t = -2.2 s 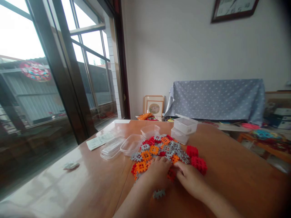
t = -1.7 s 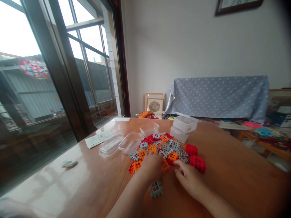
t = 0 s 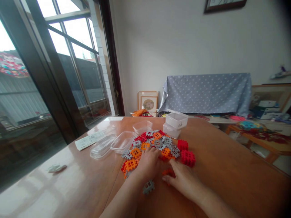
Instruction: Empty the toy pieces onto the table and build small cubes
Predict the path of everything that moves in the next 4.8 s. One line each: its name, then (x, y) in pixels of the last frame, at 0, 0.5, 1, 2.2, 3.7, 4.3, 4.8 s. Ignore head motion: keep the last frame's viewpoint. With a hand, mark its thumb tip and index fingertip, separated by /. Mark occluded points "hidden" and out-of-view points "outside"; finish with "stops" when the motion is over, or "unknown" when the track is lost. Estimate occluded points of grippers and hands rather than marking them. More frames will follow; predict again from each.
left hand: (158, 161)/(161, 160) (165, 166)/(172, 162) (166, 153)/(169, 146) (167, 156)/(163, 154) (165, 164)/(170, 164) (170, 164)/(170, 162) (170, 166)/(171, 159)
right hand: (167, 178)/(171, 172) (172, 184)/(167, 173) (172, 157)/(169, 155) (168, 164)/(169, 152) (176, 166)/(168, 163) (175, 165)/(169, 161) (175, 164)/(169, 153)

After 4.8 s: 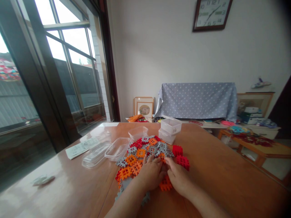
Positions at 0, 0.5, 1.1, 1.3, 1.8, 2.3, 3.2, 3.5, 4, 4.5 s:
orange lattice toy piece: (162, 157) (161, 162) (156, 156) (160, 152) (163, 162) (163, 175) (164, 182) (164, 182) (162, 177) (162, 177)
left hand: (166, 173)/(166, 165) (161, 168)/(161, 165) (156, 161)/(158, 155) (158, 156)/(155, 148) (162, 157)/(159, 157) (158, 162)/(155, 166) (163, 174)/(160, 181) (162, 174)/(160, 176) (138, 152)/(138, 154) (140, 159)/(142, 152)
right hand: (171, 170)/(164, 159) (168, 169)/(163, 158) (164, 167)/(160, 155) (166, 159)/(166, 154) (169, 160)/(166, 158) (166, 182)/(160, 166) (171, 192)/(160, 176) (171, 191)/(160, 176) (168, 185)/(159, 171) (164, 182)/(158, 170)

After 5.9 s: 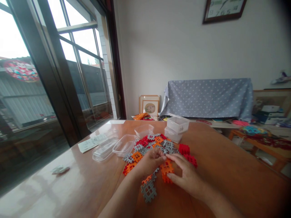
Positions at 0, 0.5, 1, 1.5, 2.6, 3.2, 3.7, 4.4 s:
orange lattice toy piece: (167, 167) (168, 170) (168, 173) (168, 174) (169, 174) (169, 174) (169, 174) hidden
orange lattice toy piece: (137, 157) (137, 157) (137, 157) (137, 157) hidden (163, 154) (170, 159) (170, 168)
left hand: (168, 158)/(164, 160) (166, 162)/(164, 161) (163, 165)/(163, 163) (162, 169)/(165, 168) (138, 159)/(140, 154) (163, 160)/(165, 148) (165, 159)/(165, 151) (163, 164)/(165, 161)
right hand: (171, 174)/(167, 157) (171, 176)/(168, 164) (170, 180)/(168, 169) (170, 183)/(168, 171) (166, 176)/(164, 165) (172, 161)/(169, 159) (175, 156)/(176, 159) (173, 175)/(168, 159)

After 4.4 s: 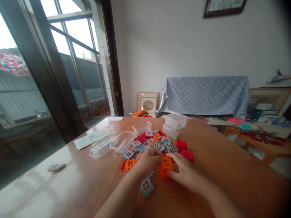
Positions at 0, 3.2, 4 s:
orange lattice toy piece: (167, 163) (168, 171) (168, 171)
left hand: (161, 160)/(162, 157) (184, 144)/(190, 149) (145, 157)/(145, 155)
right hand: (170, 170)/(165, 155) (202, 141)/(188, 142) (186, 156)/(176, 151)

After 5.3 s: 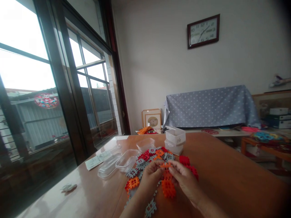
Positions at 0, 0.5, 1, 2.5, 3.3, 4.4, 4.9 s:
orange lattice toy piece: (166, 166) (166, 169) (168, 182) (167, 185) (167, 185) hidden hidden
orange lattice toy piece: hidden hidden hidden (148, 176) (148, 172) (166, 173) (168, 181)
left hand: (165, 169)/(164, 166) (164, 172)/(160, 171) (156, 168)/(155, 170) (142, 172)/(144, 171) (147, 176)/(146, 170) (162, 172)/(160, 173) (160, 175)/(159, 176)
right hand: (172, 168)/(167, 163) (167, 177)/(168, 162) (170, 186)/(167, 172) (171, 194)/(170, 167) (170, 186)/(172, 167) (168, 178)/(168, 165) (171, 187)/(166, 171)

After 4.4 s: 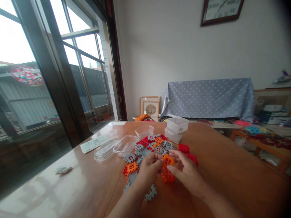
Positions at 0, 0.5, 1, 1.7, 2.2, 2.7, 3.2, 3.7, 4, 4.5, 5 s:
orange lattice toy piece: (168, 161) (169, 168) (169, 171) stops
orange lattice toy piece: (146, 177) (146, 177) (146, 177) (146, 177) (146, 177) (146, 177) (146, 177) (147, 176) (148, 174) (149, 166) (167, 160)
left hand: (165, 160)/(162, 161) (161, 162)/(160, 163) (160, 172)/(161, 168) (156, 170)/(157, 172) (158, 178)/(160, 179) (157, 177)/(159, 177) (141, 151)/(141, 151) (148, 179)/(147, 171) (150, 179)/(146, 169) (150, 155)/(146, 156) (162, 154)/(160, 153)
right hand: (170, 166)/(170, 153) (172, 173)/(167, 158) (173, 179)/(170, 158) (180, 187)/(180, 181) (181, 186)/(183, 188) (182, 185)/(184, 186) (181, 176)/(182, 180) (178, 173)/(178, 174) (177, 170)/(178, 172) (178, 164)/(176, 166) (171, 168)/(169, 150)

